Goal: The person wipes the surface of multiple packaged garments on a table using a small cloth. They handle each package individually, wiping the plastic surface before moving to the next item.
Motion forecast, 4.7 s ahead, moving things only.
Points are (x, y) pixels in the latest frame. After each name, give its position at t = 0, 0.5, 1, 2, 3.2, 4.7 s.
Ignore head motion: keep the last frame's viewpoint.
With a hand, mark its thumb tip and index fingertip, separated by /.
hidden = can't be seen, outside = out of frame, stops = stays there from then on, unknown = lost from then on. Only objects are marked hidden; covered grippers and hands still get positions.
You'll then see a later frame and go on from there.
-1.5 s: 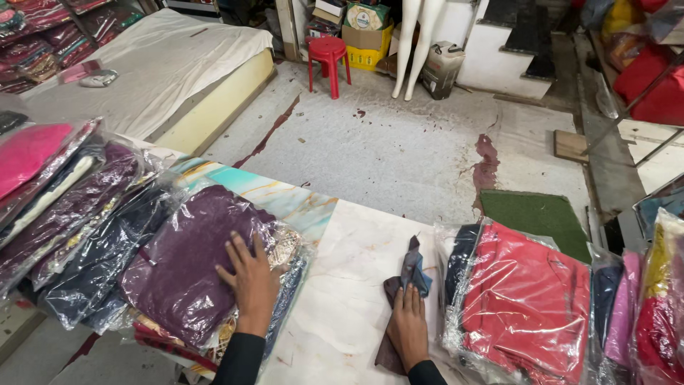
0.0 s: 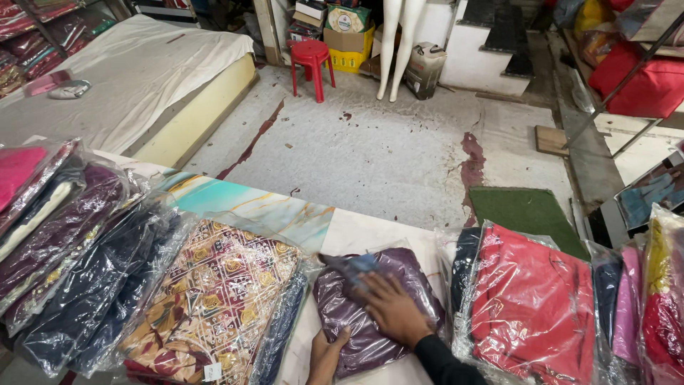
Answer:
purple garment in plastic bag: (374, 312) (371, 311) (371, 310) (374, 298) (381, 301) (417, 240)
small blue-grey cloth: (361, 269) (368, 262) (401, 246) (415, 241) (429, 243) (418, 274)
left hand: (349, 330)/(347, 321) (347, 331)/(347, 322) (348, 326)/(349, 319) (342, 318)/(315, 301) (358, 332)/(345, 331) (403, 289)/(389, 264)
right hand: (369, 310)/(359, 285) (383, 296)/(375, 269) (404, 291)/(398, 261) (427, 280)/(424, 259) (412, 293)/(408, 259) (415, 320)/(407, 287)

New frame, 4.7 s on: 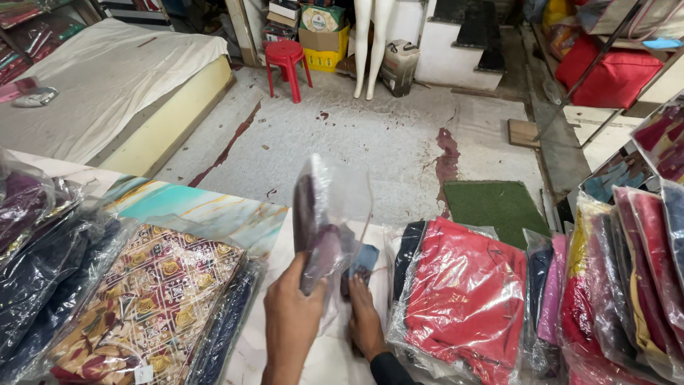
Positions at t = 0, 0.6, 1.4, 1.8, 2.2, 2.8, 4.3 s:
purple garment in plastic bag: (321, 230) (469, 287) (460, 284) stops
small blue-grey cloth: (361, 265) (346, 262) (341, 263) (352, 235) (348, 240) (365, 235) (351, 231)
beige and maroon patterned garment in plastic bag: (155, 305) (155, 305) (148, 314) (269, 298) (310, 300) (311, 300) (304, 296)
left hand: (320, 279)/(308, 255) (439, 326)/(463, 308) (209, 284)/(202, 266) (319, 318)/(323, 294) (290, 318)/(273, 302) (286, 320)/(288, 318) (288, 301)/(264, 285)
right hand: (358, 310)/(350, 278) (360, 314)/(346, 286) (351, 312)/(341, 283) (364, 264)/(365, 242) (361, 267)/(361, 246) (358, 274)/(355, 241) (355, 268)/(353, 249)

